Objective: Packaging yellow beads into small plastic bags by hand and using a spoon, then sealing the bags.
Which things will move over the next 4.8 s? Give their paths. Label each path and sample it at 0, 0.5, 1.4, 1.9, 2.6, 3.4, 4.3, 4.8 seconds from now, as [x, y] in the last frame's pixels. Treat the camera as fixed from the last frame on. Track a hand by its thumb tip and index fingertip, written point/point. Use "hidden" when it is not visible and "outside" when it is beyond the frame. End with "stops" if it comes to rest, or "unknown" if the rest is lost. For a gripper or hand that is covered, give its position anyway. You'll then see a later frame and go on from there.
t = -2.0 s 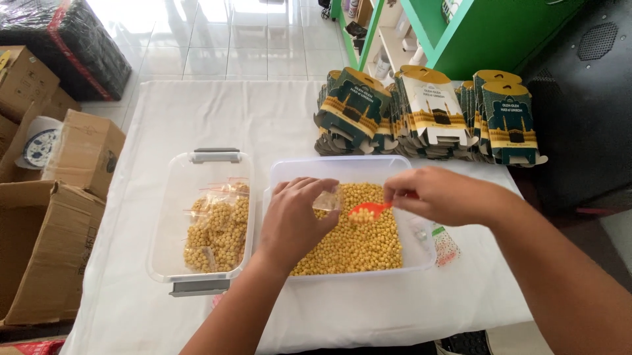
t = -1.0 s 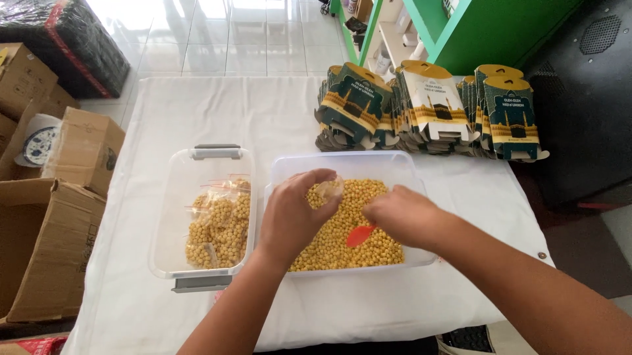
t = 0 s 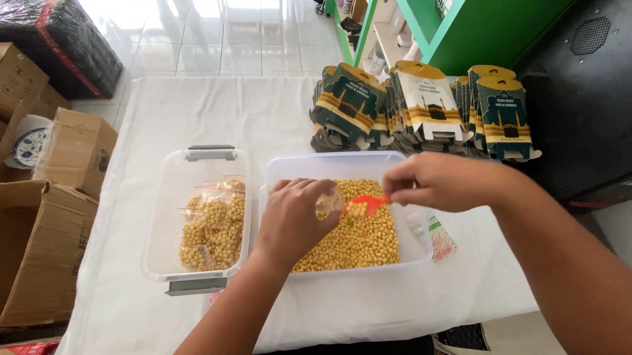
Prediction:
red plastic spoon: [380, 201] [353, 191] [352, 256] [342, 254] [372, 220] [370, 171] [345, 249] [345, 249]
small clear zip bag: [329, 203] [330, 203] [318, 190] [318, 190] [322, 198] [320, 189] [325, 194] [330, 193]
left hand: [340, 213]/[334, 187] [336, 211]/[333, 188] [334, 196]/[323, 175] [334, 194]/[322, 172] [339, 206]/[331, 178] [338, 193]/[326, 176] [326, 181]/[324, 183] [322, 178]/[322, 180]
right hand: [392, 197]/[389, 208] [372, 189]/[386, 203] [367, 254]/[365, 257] [354, 248]/[354, 252] [386, 217]/[380, 225] [382, 168]/[390, 178] [328, 199]/[339, 201] [340, 182]/[342, 186]

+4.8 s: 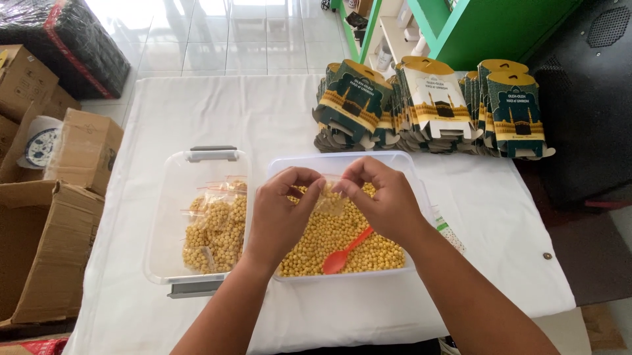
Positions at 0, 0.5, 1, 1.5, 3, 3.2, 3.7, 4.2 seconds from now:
small clear zip bag: [330, 195] [331, 201] [327, 195] [275, 186] hidden hidden hidden hidden
small clear zip bag: hidden hidden hidden hidden [236, 307] [233, 308] [278, 259] [333, 204]
left hand: [321, 180]/[322, 181] [328, 189]/[328, 189] [315, 181]/[318, 186] [264, 168]/[265, 168] [232, 316]/[233, 319] [227, 315]/[227, 312] [266, 266]/[240, 264] [330, 201]/[335, 196]
right hand: [339, 184]/[342, 187] [332, 190]/[337, 190] [337, 183]/[342, 186] [332, 187]/[346, 182] [333, 201]/[346, 203] [332, 203]/[345, 204] [328, 213]/[335, 207] [322, 210]/[334, 208]

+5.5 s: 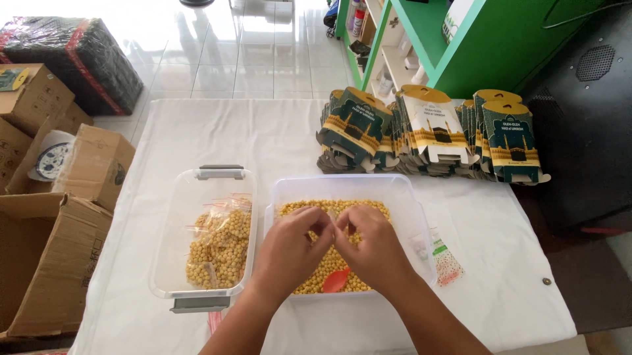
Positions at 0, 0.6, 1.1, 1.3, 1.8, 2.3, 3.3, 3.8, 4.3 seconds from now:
red plastic spoon: [343, 276] [343, 276] [343, 276] [343, 276] [345, 272] [353, 256] [371, 217] [373, 207] [323, 264]
small clear zip bag: [333, 217] [330, 224] [340, 227] [340, 229] [320, 209] [317, 208] [332, 231] [327, 229] [319, 219]
left hand: [330, 228]/[325, 240] [328, 231]/[327, 219] [345, 240]/[347, 219] [342, 239]/[346, 223] [326, 215]/[321, 196] [321, 217]/[320, 197] [337, 241]/[335, 218] [337, 238]/[330, 218] [334, 229]/[324, 210]
right hand: [331, 228]/[339, 239] [344, 228]/[349, 226] [338, 225]/[344, 208] [338, 226]/[343, 211] [355, 267]/[351, 263] [335, 262]/[336, 263] [385, 212]/[386, 221] [389, 210]/[397, 219] [335, 258]/[337, 244]

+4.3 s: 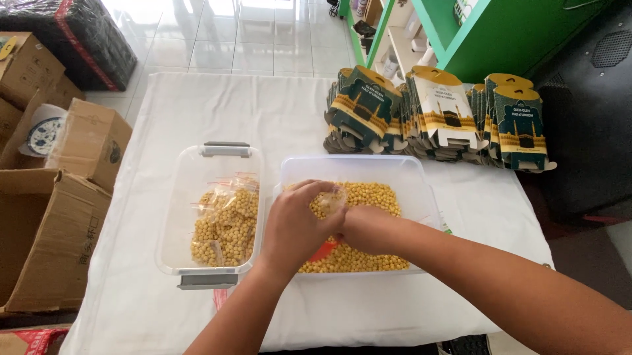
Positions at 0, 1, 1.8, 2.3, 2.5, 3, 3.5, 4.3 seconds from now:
red plastic spoon: [330, 245] [383, 203] [337, 238] [347, 258] [348, 242] [362, 252] [387, 207] [378, 213]
small clear zip bag: [330, 199] [340, 213] [332, 199] [331, 199] [331, 202] [331, 205] [338, 215] [337, 202]
left hand: [346, 209]/[335, 190] [346, 226]/[341, 202] [351, 204]/[338, 191] [348, 207]/[335, 191] [346, 209]/[336, 193] [347, 210]/[338, 195] [344, 225]/[341, 206] [350, 210]/[338, 198]
right hand: [342, 239]/[345, 226] [392, 199]/[397, 208] [353, 232]/[354, 233] [359, 253]/[354, 257] [365, 241]/[359, 241] [377, 248]/[372, 251] [402, 206]/[403, 214] [395, 208]/[397, 224]

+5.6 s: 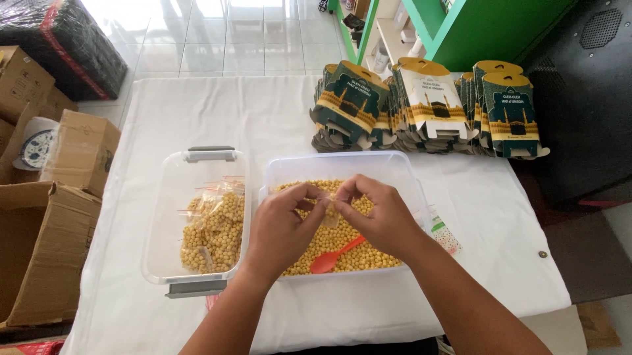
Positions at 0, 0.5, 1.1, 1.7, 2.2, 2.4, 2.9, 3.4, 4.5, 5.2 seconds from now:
small clear zip bag: [331, 210] [330, 195] [331, 211] [330, 213] [330, 211] [326, 207] [299, 199] [210, 214] hidden hidden
small clear zip bag: hidden hidden hidden hidden hidden hidden hidden [222, 311] [228, 308] [302, 211]
left hand: [325, 203]/[327, 203] [322, 192]/[330, 187] [324, 201]/[328, 200] [327, 202]/[329, 202] [326, 202]/[326, 202] [318, 196]/[320, 198] [280, 184]/[286, 185] [192, 216]/[187, 199] [205, 321]/[207, 315] [296, 220]/[291, 219]
right hand: [333, 205]/[338, 204] [342, 189]/[336, 192] [337, 198]/[339, 203] [333, 204]/[338, 205] [330, 203]/[336, 205] [331, 199]/[337, 204] [336, 197]/[351, 200] [333, 197]/[351, 197] [333, 210]/[346, 209] [342, 244]/[328, 205]

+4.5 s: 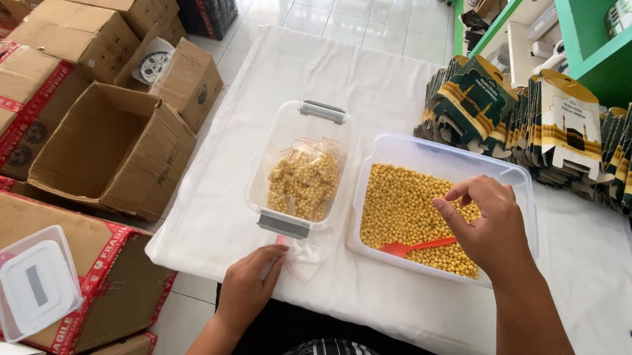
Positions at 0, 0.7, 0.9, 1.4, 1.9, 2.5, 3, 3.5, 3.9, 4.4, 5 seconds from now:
small clear zip bag: [299, 256] [422, 191] [460, 183] [458, 184] [468, 180] [462, 180] [461, 189] [457, 194] [457, 189] [458, 189] [455, 197]
left hand: [281, 259]/[283, 254] [421, 197]/[413, 195] [462, 177]/[450, 175] [454, 180]/[446, 179] [469, 208]/[469, 196] [474, 213]/[470, 199] [456, 199]/[459, 194] [463, 201]/[461, 194] [457, 193]/[454, 196] [467, 199]/[457, 200] [458, 207]/[465, 190]
right hand: [437, 203]/[450, 207] [464, 238]/[443, 196] [456, 189]/[466, 195] [470, 188]/[469, 191] [465, 190]/[465, 208] [474, 190]/[462, 213] [451, 207]/[464, 204] [453, 197]/[455, 203] [458, 197]/[456, 205] [463, 198]/[470, 191] [454, 194]/[463, 207]

